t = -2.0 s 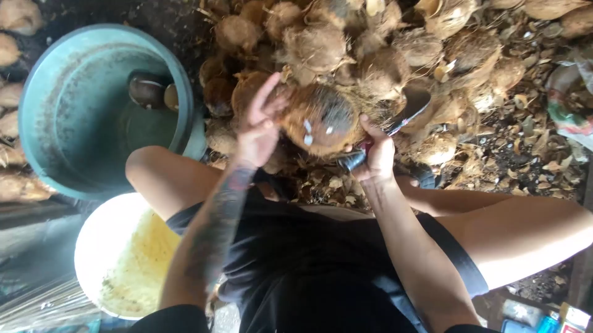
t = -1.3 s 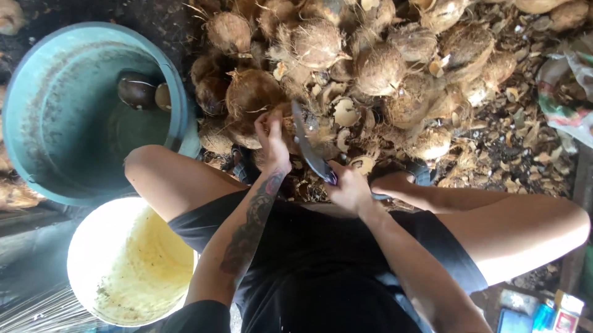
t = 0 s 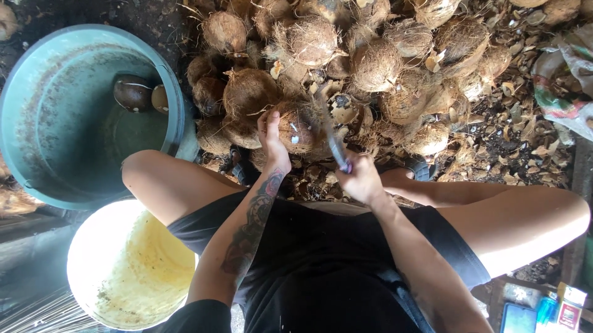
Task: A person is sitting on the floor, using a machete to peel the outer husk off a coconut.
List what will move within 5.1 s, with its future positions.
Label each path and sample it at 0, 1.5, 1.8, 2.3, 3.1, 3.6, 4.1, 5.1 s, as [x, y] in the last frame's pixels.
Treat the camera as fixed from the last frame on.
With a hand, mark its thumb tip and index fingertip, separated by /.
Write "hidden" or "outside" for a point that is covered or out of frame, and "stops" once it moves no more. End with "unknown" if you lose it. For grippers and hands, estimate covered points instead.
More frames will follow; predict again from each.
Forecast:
brown coconut: [296, 129] [290, 126] [297, 127] [295, 126] [294, 138] [302, 134] [316, 135] [303, 143]
curved machete: [332, 137] [494, 158] [378, 141] [406, 145] [321, 82] stops
left hand: [276, 113]/[269, 111] [266, 114]/[268, 111] [279, 112]/[266, 109] [265, 112]/[277, 106] [256, 112]/[291, 108] [285, 121]/[312, 124] [304, 117]/[300, 91] [259, 100]/[268, 112]
right hand: [340, 175]/[337, 172] [361, 179]/[365, 184] [352, 187]/[355, 197] [370, 184]/[368, 197] [323, 142]/[329, 122] [349, 150]/[338, 103] [336, 132]/[332, 130] [307, 137]/[316, 142]

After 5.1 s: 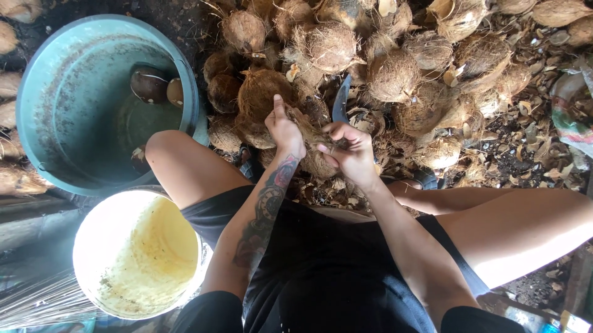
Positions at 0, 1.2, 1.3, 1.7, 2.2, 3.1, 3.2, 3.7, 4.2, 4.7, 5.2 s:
brown coconut: [315, 148] [317, 137] [320, 135] [336, 150] [343, 142] [352, 150] [355, 151] [338, 166] [344, 160] [353, 168] [333, 159]
bunch of coconut husk fibers: hidden [337, 114] [355, 108] [348, 132] [387, 84] [378, 108] [387, 107] [434, 79] [359, 117] [387, 112] [400, 100]
left hand: [275, 101]/[282, 114] [262, 109]/[274, 114] [259, 105]/[274, 110] [334, 170]/[352, 119] [347, 174]/[345, 114] [355, 178]/[349, 116] [358, 179]/[355, 118] [336, 189]/[336, 142] [348, 187]/[339, 131] [345, 197]/[357, 143] [331, 185]/[342, 138]
right hand: [321, 143]/[330, 149] [329, 127]/[330, 129] [342, 122]/[340, 115] [343, 138]/[348, 131] [362, 102]/[367, 98] [380, 119]/[374, 131] [395, 108]/[384, 109] [405, 100]/[401, 101] [354, 126]/[352, 132] [391, 109]/[388, 110] [378, 114]/[376, 116]

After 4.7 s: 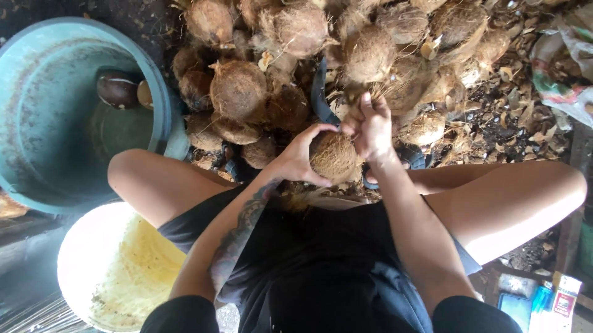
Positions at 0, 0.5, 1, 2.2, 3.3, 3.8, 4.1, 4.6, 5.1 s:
brown coconut: [334, 156] [312, 150] [315, 153] [318, 154] [326, 148] [346, 149] [341, 150] [319, 135] [325, 157]
bunch of coconut husk fibers: [363, 94] [374, 81] [374, 94] [381, 91] [347, 113] [401, 85] [480, 67] [394, 77] [426, 68]
left hand: [329, 187]/[336, 130] [313, 176]/[320, 126] [311, 182]/[322, 126] [320, 177]/[319, 129] [312, 123]/[318, 112] [343, 173]/[347, 122] [327, 175]/[319, 120] [306, 159]/[310, 110] [320, 174]/[330, 120]
right hand: [367, 92]/[364, 93] [353, 98]/[352, 100] [355, 102]/[359, 115] [363, 105]/[371, 111] [376, 88]/[344, 82] [431, 71]/[393, 66] [502, 46]/[455, 42] [358, 108]/[374, 100] [430, 81]/[442, 72]

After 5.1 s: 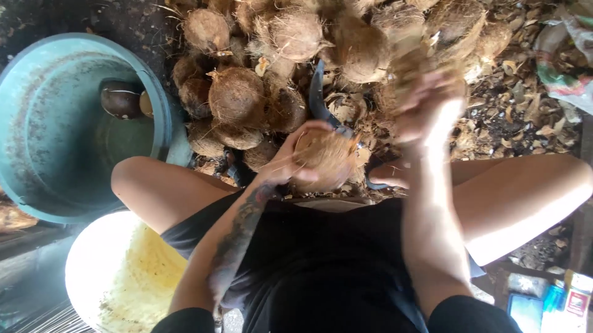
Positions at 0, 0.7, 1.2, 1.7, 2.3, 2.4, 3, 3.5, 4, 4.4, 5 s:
brown coconut: [322, 159] [323, 157] [319, 166] [318, 152] [322, 157] [322, 157] [314, 142] [301, 131] [295, 125] [279, 125] [274, 122]
curved machete: [318, 104] [318, 104] [318, 104] [318, 104] [318, 104] [318, 104] [318, 104] [318, 104] [318, 104] [316, 96] [292, 115]
bunch of coconut husk fibers: [422, 65] [325, 104] [422, 64] [347, 101] [343, 106] [345, 106] [535, 73] [497, 127] hidden hidden hidden
left hand: [317, 176]/[326, 122] [321, 182]/[322, 137] [322, 195]/[325, 140] [322, 167]/[315, 125] [321, 184]/[308, 127] [321, 183]/[307, 129] [304, 153]/[308, 118] [287, 127]/[296, 104] [265, 117]/[279, 97] [248, 111]/[251, 93] [237, 101]/[268, 91]
right hand: [426, 78]/[438, 68] [320, 179]/[319, 142] [386, 100]/[388, 99] [328, 148]/[335, 141] [317, 157]/[333, 146] [322, 149]/[331, 140] [496, 95]/[496, 93] [453, 139]/[478, 130] [453, 87]/[450, 87] [333, 143]/[340, 114] [331, 156]/[327, 153]

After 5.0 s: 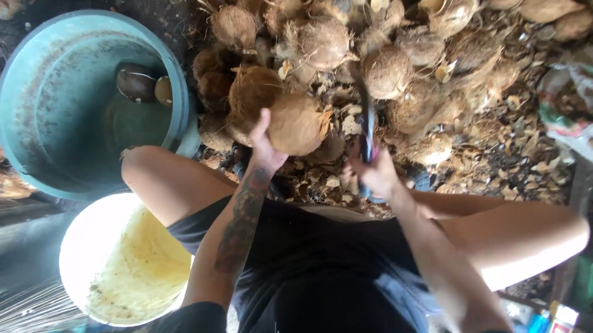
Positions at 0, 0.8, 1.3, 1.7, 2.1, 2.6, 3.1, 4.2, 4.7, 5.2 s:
brown coconut: [296, 124] [300, 129] [297, 132] [294, 129] [297, 130] [298, 131] [302, 133] [297, 132] [305, 140] [298, 125]
curved machete: [367, 116] [345, 168] [347, 168] [338, 174] [430, 230] [409, 191] [353, 173] [342, 166] [363, 182] [350, 182]
left hand: [266, 99]/[293, 94] [281, 115]/[293, 115] [282, 117]/[294, 115] [276, 115]/[291, 112] [277, 114]/[290, 115] [285, 114]/[292, 116] [287, 116]/[298, 117] [275, 111]/[295, 111] [294, 118]/[304, 122] [274, 107]/[287, 106]
right hand: [347, 164]/[343, 160] [338, 210]/[340, 218] [341, 207]/[342, 213] [336, 207]/[337, 212] [344, 222]/[351, 226] [349, 224]/[352, 224] [338, 210]/[341, 215] [345, 210]/[346, 217] [348, 226]/[356, 240] [345, 197]/[344, 197]

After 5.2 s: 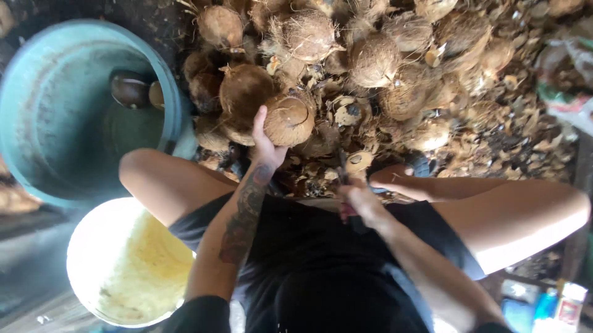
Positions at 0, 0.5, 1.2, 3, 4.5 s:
curved machete: [343, 173] [325, 160] [337, 162] [347, 174] [339, 167]
left hand: [262, 103]/[277, 101] [267, 106]/[278, 108] [257, 103]/[277, 99] [274, 108]/[285, 103] [265, 104]/[285, 102]
right hand: [340, 188]/[339, 188] [325, 192]/[330, 193] [333, 187]/[333, 198] [362, 187]/[364, 189] [334, 194]/[335, 197]

